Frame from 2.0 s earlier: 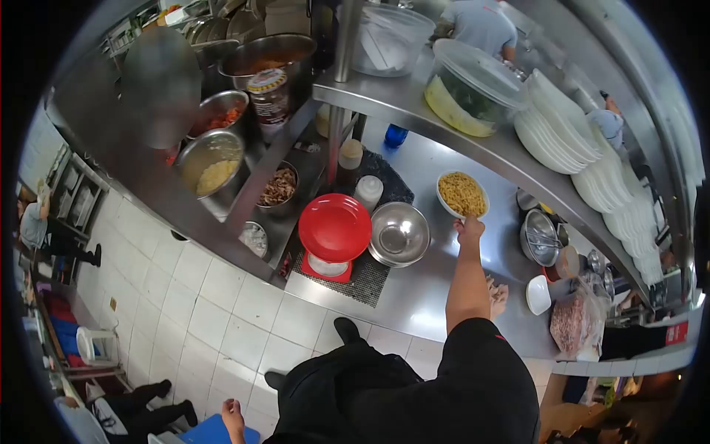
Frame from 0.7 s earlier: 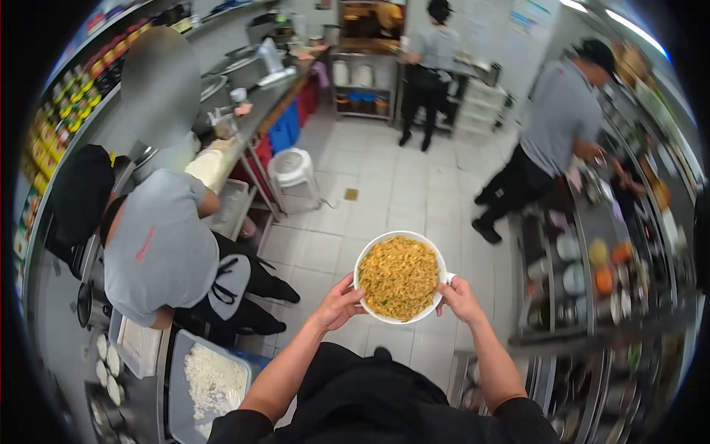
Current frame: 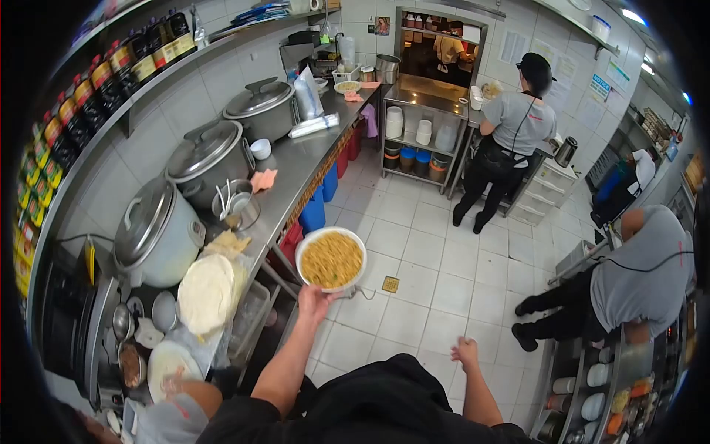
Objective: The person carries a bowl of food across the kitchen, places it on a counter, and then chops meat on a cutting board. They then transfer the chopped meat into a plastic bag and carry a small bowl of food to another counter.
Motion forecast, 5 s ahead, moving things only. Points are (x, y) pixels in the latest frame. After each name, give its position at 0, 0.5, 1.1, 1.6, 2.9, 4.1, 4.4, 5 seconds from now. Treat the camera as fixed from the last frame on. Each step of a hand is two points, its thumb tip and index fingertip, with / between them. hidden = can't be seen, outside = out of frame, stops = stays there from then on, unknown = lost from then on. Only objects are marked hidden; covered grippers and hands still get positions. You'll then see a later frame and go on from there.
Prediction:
white bowl of fried rice: (332, 260) (290, 177) (294, 153) hidden hidden hidden hidden hidden
left hand: (322, 287)/(323, 272) (296, 175)/(294, 175) (355, 267)/(350, 267) (497, 399)/(503, 398) outside unknown
right hand: (459, 336)/(459, 342) (470, 286)/(474, 285) (389, 202)/(395, 203) (322, 338)/(319, 337) outside unknown

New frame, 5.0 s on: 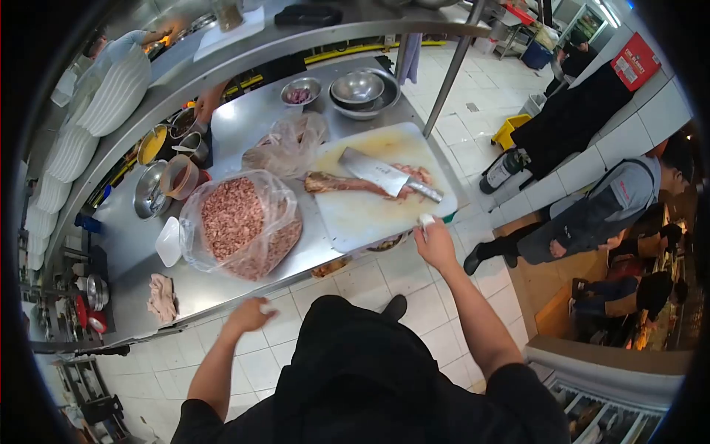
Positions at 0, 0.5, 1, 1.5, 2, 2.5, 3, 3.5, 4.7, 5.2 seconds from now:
left hand: (272, 308)/(263, 303) (347, 206)/(340, 189) (360, 188)/(348, 176) (368, 182)/(364, 173) (365, 188)/(370, 178) (363, 186)/(367, 177) (360, 181)/(361, 175) (361, 184)/(364, 177) stops
right hand: (416, 232)/(422, 228) (419, 190)/(417, 174) (414, 191)/(412, 188) (409, 199)/(410, 197) (429, 194)/(430, 196) (409, 197)/(412, 198) (414, 193)/(413, 193) (408, 189)/(409, 189) (400, 191)/(404, 193) (403, 192)/(408, 194)

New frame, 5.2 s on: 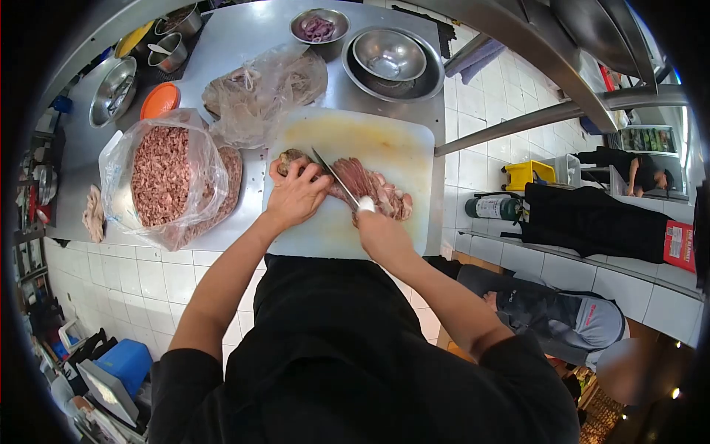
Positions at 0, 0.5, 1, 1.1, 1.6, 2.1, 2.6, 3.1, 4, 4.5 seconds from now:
steel cleaver: (339, 181) (335, 174) (329, 162) (332, 165) (330, 162) (327, 159) (334, 170) (328, 161) (324, 159) (330, 163)
right hand: (366, 225)/(372, 227) (362, 220)/(367, 221) (359, 206)/(360, 202) (363, 207)/(365, 204) (361, 202)/(362, 200) (357, 199)/(359, 198) (358, 206)/(363, 205) (355, 206)/(359, 206) (346, 200)/(352, 203) (351, 200)/(362, 205)

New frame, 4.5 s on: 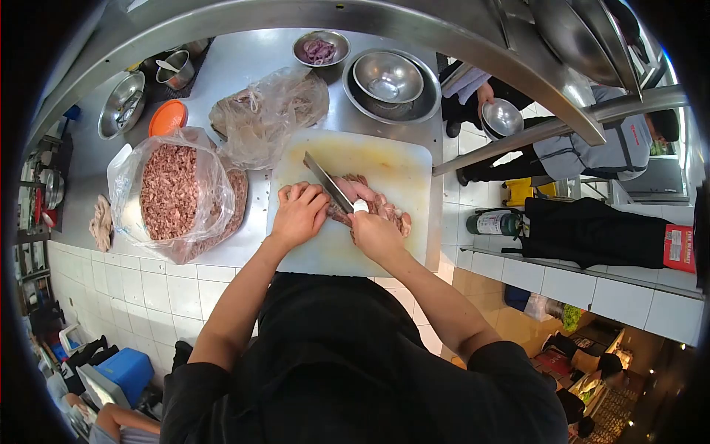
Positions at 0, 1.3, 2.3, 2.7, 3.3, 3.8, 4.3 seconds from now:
steel cleaver: (332, 184) (333, 197) (329, 191) (316, 184) (316, 180) (318, 192) (316, 185)
right hand: (352, 219)/(362, 225) (354, 232)/(364, 236) (349, 225)/(360, 227) (337, 221)/(346, 224) (336, 213)/(347, 216) (341, 230)/(347, 232) (336, 224)/(343, 226)

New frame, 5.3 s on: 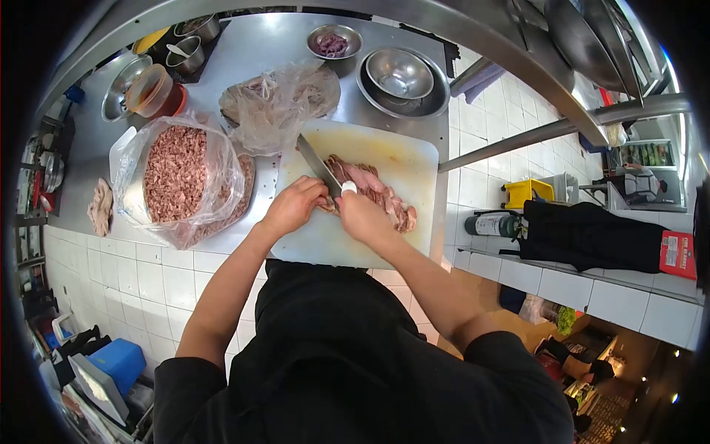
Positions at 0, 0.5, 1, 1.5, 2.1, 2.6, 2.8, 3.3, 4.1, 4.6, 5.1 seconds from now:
steel cleaver: (322, 168) (322, 170) (340, 179) (340, 189) (330, 175) (326, 173) (335, 184) (324, 176) (319, 166) (352, 179) (402, 181)
slab of cured meat: (328, 202) (328, 202) (328, 202) (328, 202) (328, 202) (328, 202) (328, 202) (328, 202) (328, 202) (366, 205) (394, 208)
left hand: (321, 202)/(324, 195) (320, 203)/(323, 195) (330, 200)/(331, 191) (329, 201)/(330, 194) (326, 200)/(328, 195) (320, 202)/(327, 197) (320, 201)/(326, 197) (317, 203)/(325, 198) (314, 200)/(321, 196) (321, 198)/(325, 190) (367, 198)/(364, 169)
right hand: (344, 204)/(348, 207) (336, 208)/(347, 211) (357, 214)/(367, 217) (355, 221)/(364, 224) (350, 215)/(357, 214) (346, 215)/(354, 217) (358, 219)/(362, 218) (349, 215)/(354, 216) (334, 206)/(344, 210) (386, 223)/(388, 213) (422, 226)/(427, 219)

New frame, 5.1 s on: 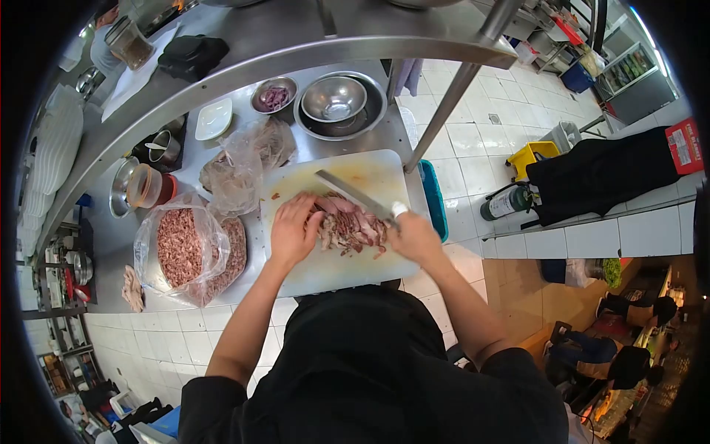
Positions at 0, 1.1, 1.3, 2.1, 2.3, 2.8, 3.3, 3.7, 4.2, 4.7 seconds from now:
steel cleaver: (358, 195) (394, 199) (392, 199) (371, 196) (366, 188) (366, 194) (368, 196) (363, 197) (359, 200) (359, 209)
left hand: (326, 222)/(317, 198) (392, 223)/(390, 215) (363, 215)/(361, 203) (361, 226)/(371, 219) (361, 226)/(371, 218) (358, 228)/(367, 221) (353, 222)/(359, 215) (354, 222)/(359, 218) (352, 222)/(356, 217) (346, 223)/(351, 216)
right hand: (392, 230)/(396, 222) (414, 227)/(420, 232) (411, 229)/(417, 234) (392, 225)/(396, 228) (390, 225)/(393, 226) (381, 231)/(390, 232) (389, 233)/(396, 225) (379, 233)/(387, 234) (372, 238)/(380, 239) (375, 248)/(380, 246)

